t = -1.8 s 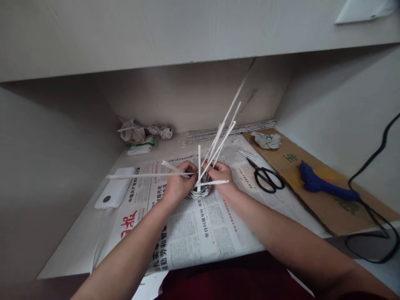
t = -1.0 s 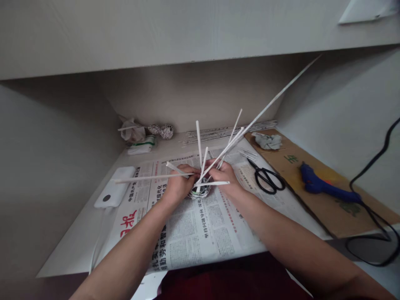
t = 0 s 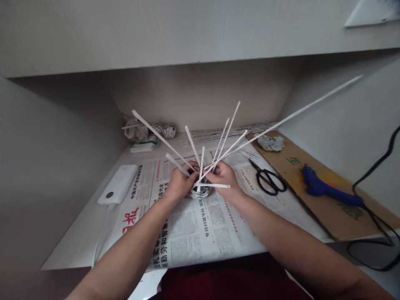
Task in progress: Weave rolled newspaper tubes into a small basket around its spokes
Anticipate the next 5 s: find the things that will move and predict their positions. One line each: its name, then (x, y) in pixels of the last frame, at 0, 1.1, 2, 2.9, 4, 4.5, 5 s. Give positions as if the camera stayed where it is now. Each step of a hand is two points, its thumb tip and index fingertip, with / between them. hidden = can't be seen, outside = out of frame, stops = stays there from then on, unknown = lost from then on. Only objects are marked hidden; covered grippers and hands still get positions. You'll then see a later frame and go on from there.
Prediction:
right hand: (203, 171)/(207, 168) (200, 173)/(199, 176) (199, 178)/(204, 180) (199, 171)/(202, 170) (209, 168)/(207, 165) (217, 157)/(223, 157) (210, 162)/(207, 159)

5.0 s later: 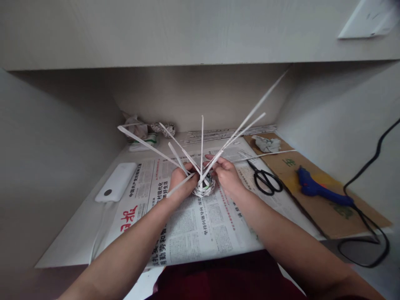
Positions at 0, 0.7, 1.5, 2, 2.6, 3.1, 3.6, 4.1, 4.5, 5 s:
left hand: (196, 173)/(201, 172) (195, 173)/(198, 172) (200, 176)/(200, 164) (194, 184)/(201, 171) (195, 175)/(199, 174) (194, 174)/(200, 174) (197, 175)/(200, 176) (201, 174)/(203, 174) (198, 174)/(198, 176) (200, 176)/(198, 177)
right hand: (209, 162)/(207, 159) (203, 170)/(202, 166) (201, 171)/(202, 167) (199, 173)/(201, 169) (201, 174)/(203, 173) (204, 170)/(208, 170) (205, 167)/(210, 166) (204, 168)/(206, 163) (208, 172)/(208, 172) (206, 179)/(202, 176)

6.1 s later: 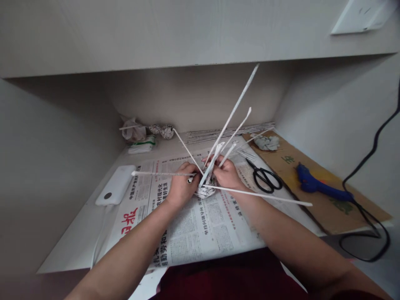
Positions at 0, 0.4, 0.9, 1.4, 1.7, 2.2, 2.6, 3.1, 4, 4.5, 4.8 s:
left hand: (198, 174)/(202, 175) (201, 174)/(207, 175) (203, 175)/(211, 177) (203, 175)/(204, 170) (202, 177)/(206, 174) (195, 173)/(199, 170) (195, 172)/(196, 169) (197, 171)/(199, 171) stops
right hand: (206, 163)/(205, 160) (204, 163)/(206, 163) (206, 160)/(207, 164) (205, 162)/(206, 165) (202, 165)/(203, 168) (209, 167)/(209, 165) (204, 168)/(200, 169) (208, 169)/(210, 172) (210, 170)/(209, 171) (209, 172)/(206, 167) (208, 162)/(208, 162)

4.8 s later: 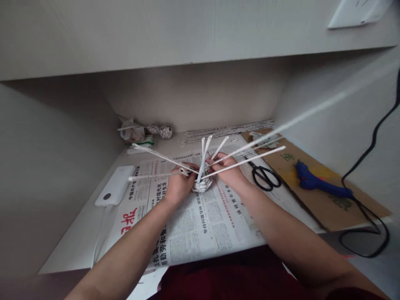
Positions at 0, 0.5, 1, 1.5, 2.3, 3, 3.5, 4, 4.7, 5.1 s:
right hand: (206, 161)/(206, 161) (201, 165)/(201, 163) (199, 169)/(201, 169) (201, 171)/(201, 171) (201, 171)/(202, 170) (201, 170)/(203, 169) (201, 172)/(201, 170) (202, 171)/(199, 171) (202, 168)/(201, 168) (207, 161)/(212, 157)

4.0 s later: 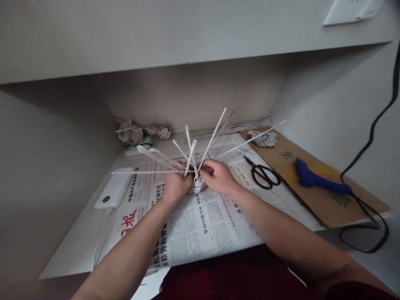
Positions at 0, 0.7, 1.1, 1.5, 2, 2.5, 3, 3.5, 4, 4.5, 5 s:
left hand: (190, 173)/(194, 171) (192, 173)/(197, 170) (191, 173)/(197, 170) (192, 174)/(197, 172) (193, 174)/(198, 172) (191, 173)/(195, 170) (193, 186)/(198, 170) (192, 179)/(193, 174) (190, 180)/(194, 175) (195, 175)/(194, 174) (189, 172)/(192, 173)
right hand: (201, 171)/(197, 171) (200, 168)/(200, 168) (206, 161)/(211, 157) (201, 167)/(199, 165) (200, 169)/(201, 167) (200, 175)/(196, 173) (203, 172)/(199, 171) stops

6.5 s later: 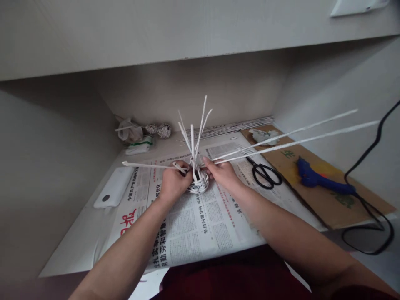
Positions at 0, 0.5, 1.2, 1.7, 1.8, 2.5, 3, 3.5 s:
right hand: (203, 157)/(203, 169) (200, 172)/(200, 170) (201, 164)/(203, 164) (207, 158)/(213, 156) (205, 159)/(210, 157) (203, 166)/(198, 168) (197, 175)/(199, 165) (197, 172)/(202, 172)

